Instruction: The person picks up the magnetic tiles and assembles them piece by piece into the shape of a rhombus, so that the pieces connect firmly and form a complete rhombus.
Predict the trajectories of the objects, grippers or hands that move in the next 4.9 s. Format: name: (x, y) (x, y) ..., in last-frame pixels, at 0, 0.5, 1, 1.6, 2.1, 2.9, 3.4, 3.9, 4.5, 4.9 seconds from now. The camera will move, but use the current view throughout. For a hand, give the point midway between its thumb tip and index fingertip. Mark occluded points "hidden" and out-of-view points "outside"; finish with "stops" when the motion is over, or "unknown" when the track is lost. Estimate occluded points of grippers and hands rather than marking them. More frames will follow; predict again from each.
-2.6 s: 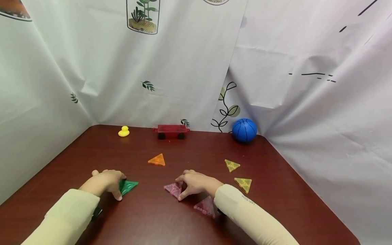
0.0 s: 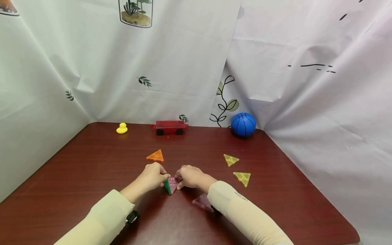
orange triangular magnetic tile: (156, 157) (156, 157) (157, 157) (158, 156) (159, 154) (160, 152) (164, 158) (165, 158) (164, 159) (168, 165)
left hand: (165, 180) (158, 167) (148, 156) (149, 156) (155, 158) (154, 156) (159, 157) (161, 157) (160, 157) (164, 165)

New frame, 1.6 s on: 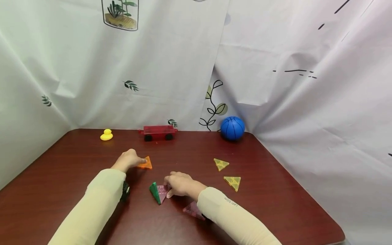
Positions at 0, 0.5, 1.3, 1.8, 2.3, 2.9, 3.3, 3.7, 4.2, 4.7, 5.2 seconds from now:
orange triangular magnetic tile: (146, 163) (148, 161) (149, 159) (153, 165) (154, 165) (153, 166) (157, 172) (159, 176) (162, 178) stops
left hand: (137, 163) (143, 165) (143, 164) (148, 164) (150, 164) (149, 164) (153, 172) (156, 177) (157, 181) stops
right hand: (162, 195) (162, 195) (166, 198) (166, 202) (166, 201) (166, 201) (166, 201) (162, 206) (162, 206) (159, 201) (156, 188)

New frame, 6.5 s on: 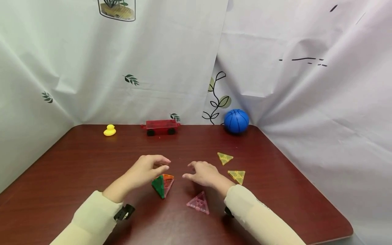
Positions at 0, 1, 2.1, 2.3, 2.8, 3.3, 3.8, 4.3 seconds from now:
pink triangular magnetic tile: (200, 203) (203, 203) (213, 193) (214, 191) (218, 188) stops
yellow triangular magnetic tile: (238, 176) hidden (238, 176) (237, 176) (239, 177) (241, 179) (226, 182) (224, 184)
left hand: (167, 169) (195, 208) (203, 199) (206, 196) (210, 192) stops
right hand: (182, 173) (218, 170) (237, 179) (237, 179) (236, 179) (236, 177) (223, 179) (220, 181)

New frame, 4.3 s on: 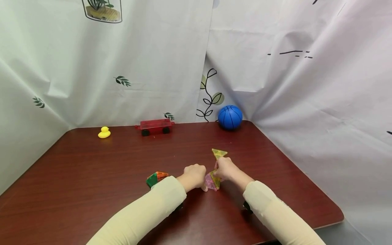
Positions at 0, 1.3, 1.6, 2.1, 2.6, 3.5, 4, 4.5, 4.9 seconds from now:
yellow triangular magnetic tile: (219, 153) (215, 153) (217, 155) (216, 156) (215, 156) (206, 165) (203, 171) (200, 177) (199, 177)
left hand: (202, 188) (201, 190) (199, 193) (198, 194) (198, 194) (197, 194) (193, 193) stops
right hand: (212, 176) (214, 158) (218, 157) (217, 157) (215, 161) (204, 162) (200, 168) (195, 175) (196, 175)

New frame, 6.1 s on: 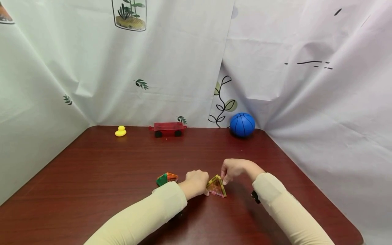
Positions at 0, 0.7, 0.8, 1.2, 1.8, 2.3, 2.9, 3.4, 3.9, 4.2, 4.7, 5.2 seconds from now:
green triangular magnetic tile: (162, 180) (162, 180) (162, 180) (162, 180) (161, 183) (162, 182) (166, 183) (170, 182) stops
pink triangular magnetic tile: hidden (170, 186) (170, 186) (170, 186) (170, 185) (170, 184) (173, 183) (177, 181) stops
pink triangular magnetic tile: (216, 191) (214, 191) (214, 191) (214, 191) (213, 190) (202, 186) (186, 184) (180, 182) (180, 182) (180, 181) (179, 181) hidden
yellow triangular magnetic tile: (221, 185) (220, 185) (220, 185) (220, 185) (219, 185) (209, 184) (192, 183) (186, 181) (185, 181) (184, 181) stops
yellow triangular magnetic tile: (214, 182) (214, 182) (214, 182) (214, 182) (209, 181) (202, 177) (190, 174) (184, 172) (183, 172) (182, 172) hidden hidden
left hand: (205, 194) (194, 166) (187, 162) (158, 166) (159, 182) (160, 183) (163, 183) stops
right hand: (222, 184) (220, 170) (220, 170) (221, 176) (215, 186) (208, 187) (193, 186) (186, 185) (182, 180) (181, 180) (179, 178) (179, 176)

